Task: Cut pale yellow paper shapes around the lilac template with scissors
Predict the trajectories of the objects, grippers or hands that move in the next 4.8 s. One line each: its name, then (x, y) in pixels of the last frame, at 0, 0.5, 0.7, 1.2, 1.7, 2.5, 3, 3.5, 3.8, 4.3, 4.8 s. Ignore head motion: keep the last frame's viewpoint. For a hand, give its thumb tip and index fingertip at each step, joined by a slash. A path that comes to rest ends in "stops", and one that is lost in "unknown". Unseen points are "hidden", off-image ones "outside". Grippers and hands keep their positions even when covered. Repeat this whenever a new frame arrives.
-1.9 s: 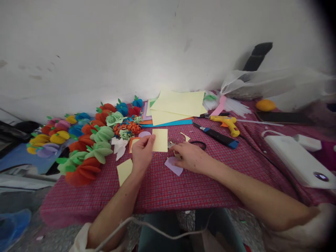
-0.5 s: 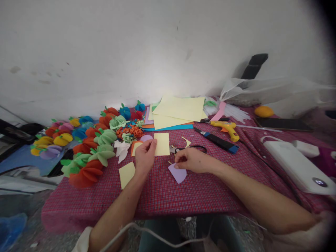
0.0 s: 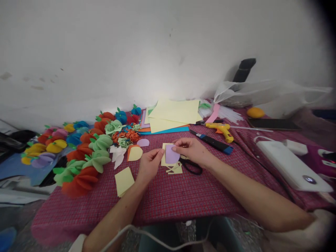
lilac paper template: (172, 154) (171, 155) (172, 155) (172, 156) (173, 156) (172, 157) (176, 159) (162, 145) (166, 146) (167, 158) (166, 155)
pale yellow folded paper: (168, 154) (170, 152) (170, 152) (171, 153) (172, 153) (173, 154) (176, 156) (163, 143) (167, 144) (168, 156) (165, 152)
left hand: (164, 151)/(168, 151) (166, 152)/(172, 153) (167, 153)/(171, 154) (167, 154)/(172, 156) (167, 154)/(171, 158) (167, 153)/(172, 154) (173, 159)/(174, 160) (161, 148)/(161, 152) (164, 150)/(165, 152) (169, 158)/(172, 156) (165, 154)/(168, 155)
right hand: (174, 148)/(175, 150) (173, 148)/(174, 151) (173, 149)/(174, 151) (173, 150)/(175, 151) (173, 149)/(175, 151) (172, 151)/(175, 140) (175, 154)/(174, 143) (167, 151)/(168, 158) (168, 152)/(170, 159) (174, 164)/(177, 170) (173, 151)/(176, 160)

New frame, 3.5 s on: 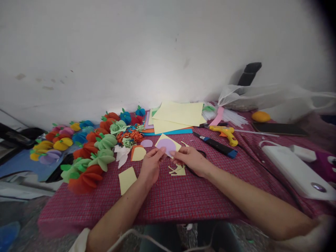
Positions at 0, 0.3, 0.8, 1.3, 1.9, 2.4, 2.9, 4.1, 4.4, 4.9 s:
lilac paper template: (166, 146) (170, 147) (171, 160) (169, 156) (169, 156) (166, 153) (167, 153) stops
pale yellow folded paper: (167, 144) (171, 145) (172, 157) (169, 153) (168, 153) (165, 150) (165, 150) (168, 153) stops
left hand: (165, 149)/(165, 153) (168, 151)/(169, 153) (173, 159)/(176, 158) (169, 155)/(171, 156) (169, 154)/(171, 155) (166, 151)/(168, 150) (167, 152)/(169, 151) (171, 154)/(172, 154) stops
right hand: (171, 152)/(172, 159) (172, 153)/(173, 160) (178, 165)/(181, 171) (177, 153)/(180, 162) (178, 154)/(179, 157) (178, 154)/(172, 149) (178, 155)/(172, 151) (175, 156)/(175, 151) (174, 155)/(173, 154) (174, 154)/(177, 160)

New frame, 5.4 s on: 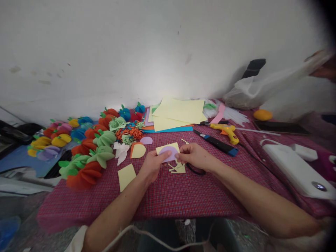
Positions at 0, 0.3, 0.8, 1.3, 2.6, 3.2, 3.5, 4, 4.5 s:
lilac paper template: (169, 153) (167, 154) (166, 154) (155, 147) (138, 142) stops
pale yellow folded paper: (168, 151) (167, 152) (165, 151) (154, 145) (135, 141) stops
black scissors: (191, 166) (191, 166) (191, 166) (181, 157) (158, 161) (150, 162) (150, 161) (150, 160) (153, 160)
left hand: (171, 152)/(172, 151) (172, 153)/(173, 151) (170, 151)/(170, 149) (158, 145)/(156, 143) (138, 140)/(138, 137) (138, 141)/(138, 139) stops
right hand: (176, 156)/(179, 161) (176, 157)/(179, 163) (177, 155)/(178, 161) (194, 165)/(188, 159) (167, 168)/(163, 155) (161, 169)/(158, 155) (161, 169)/(158, 157) stops

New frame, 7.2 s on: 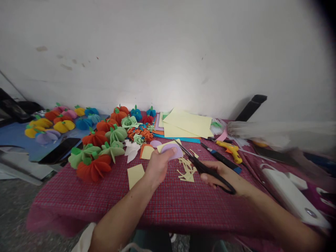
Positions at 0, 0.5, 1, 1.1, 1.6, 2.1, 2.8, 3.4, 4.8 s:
lilac paper template: (173, 151) (176, 154) (176, 154) (176, 154) (176, 154) (177, 155) (181, 159) (181, 161) (185, 166)
pale yellow folded paper: (170, 148) (174, 151) (174, 151) (174, 151) (174, 151) (175, 152) (179, 156) (180, 157) (182, 162)
black scissors: (198, 164) (201, 167) (198, 166) (198, 165) (198, 165) (204, 167) (213, 168) (215, 169) (214, 153)
left hand: (177, 149)/(175, 147) (181, 153)/(181, 150) (181, 153)/(181, 150) (181, 152)/(180, 150) (180, 152)/(180, 150) (182, 155)/(182, 152) (187, 159)/(186, 157) (187, 160)/(187, 159) (191, 167)/(192, 165)
right hand: (201, 177)/(195, 173) (204, 178)/(193, 170) (202, 178)/(192, 171) (202, 177)/(192, 170) (201, 176)/(193, 173) (207, 179)/(202, 177) (219, 182)/(210, 178) (222, 182)/(209, 175) (209, 170)/(205, 153)

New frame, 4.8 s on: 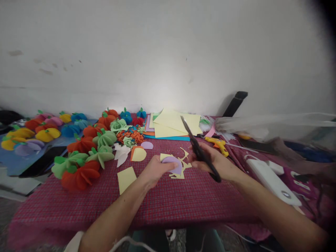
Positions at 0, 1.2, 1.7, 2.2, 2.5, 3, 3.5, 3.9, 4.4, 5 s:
lilac paper template: (172, 165) (173, 156) (166, 155) (165, 157) (165, 157) (162, 156) (160, 155) (160, 155) stops
pale yellow folded paper: (169, 161) (174, 151) (166, 151) (165, 153) (165, 153) (162, 152) stops
black scissors: (198, 149) (186, 141) (181, 143) (180, 145) (180, 146) (181, 147) (180, 170) (178, 170) (177, 169) (181, 170)
left hand: (178, 164)/(179, 163) (178, 159)/(177, 152) (169, 151)/(169, 148) (169, 152)/(169, 150) (169, 153)/(169, 151) (166, 151)/(165, 150) (163, 148)/(162, 149) (164, 149)/(163, 150) stops
right hand: (194, 166)/(190, 150) (181, 155)/(181, 142) (171, 154)/(175, 143) (170, 156)/(175, 145) (170, 157)/(175, 146) (177, 157)/(174, 149) (178, 182)/(172, 173) (175, 179)/(170, 172) (175, 178)/(170, 173) (177, 179)/(179, 182)

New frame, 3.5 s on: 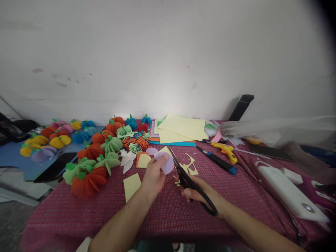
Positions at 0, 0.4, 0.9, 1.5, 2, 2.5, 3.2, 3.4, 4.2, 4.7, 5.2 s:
lilac paper template: (165, 162) (165, 163) (165, 163) (167, 164) (169, 165) (171, 168) (171, 169) (171, 169) (176, 173) (178, 176) (178, 177)
pale yellow folded paper: (164, 157) (164, 158) (165, 159) (165, 160) (167, 161) (170, 164) (170, 165) (171, 165) (175, 170) (178, 174) (178, 175)
black scissors: (186, 178) (184, 178) (183, 177) (187, 178) (190, 180) (192, 180) (193, 179) (194, 179) (205, 181) stops
left hand: (168, 155)/(167, 156) (169, 156)/(168, 157) (169, 156)/(168, 157) (171, 157)/(169, 157) (173, 160)/(171, 159) (177, 162)/(175, 162) (177, 163)/(175, 162) (177, 163)/(176, 163) (183, 169)/(181, 169) (186, 173)/(184, 172) (186, 174)/(184, 173)
right hand: (184, 191)/(177, 181) (181, 188)/(176, 180) (181, 187)/(176, 181) (183, 188)/(185, 190) (189, 190)/(183, 185) (192, 191)/(183, 182) (192, 190)/(185, 184) (194, 191)/(190, 189) (209, 195)/(196, 184) (206, 193)/(193, 185) (207, 194)/(200, 190)

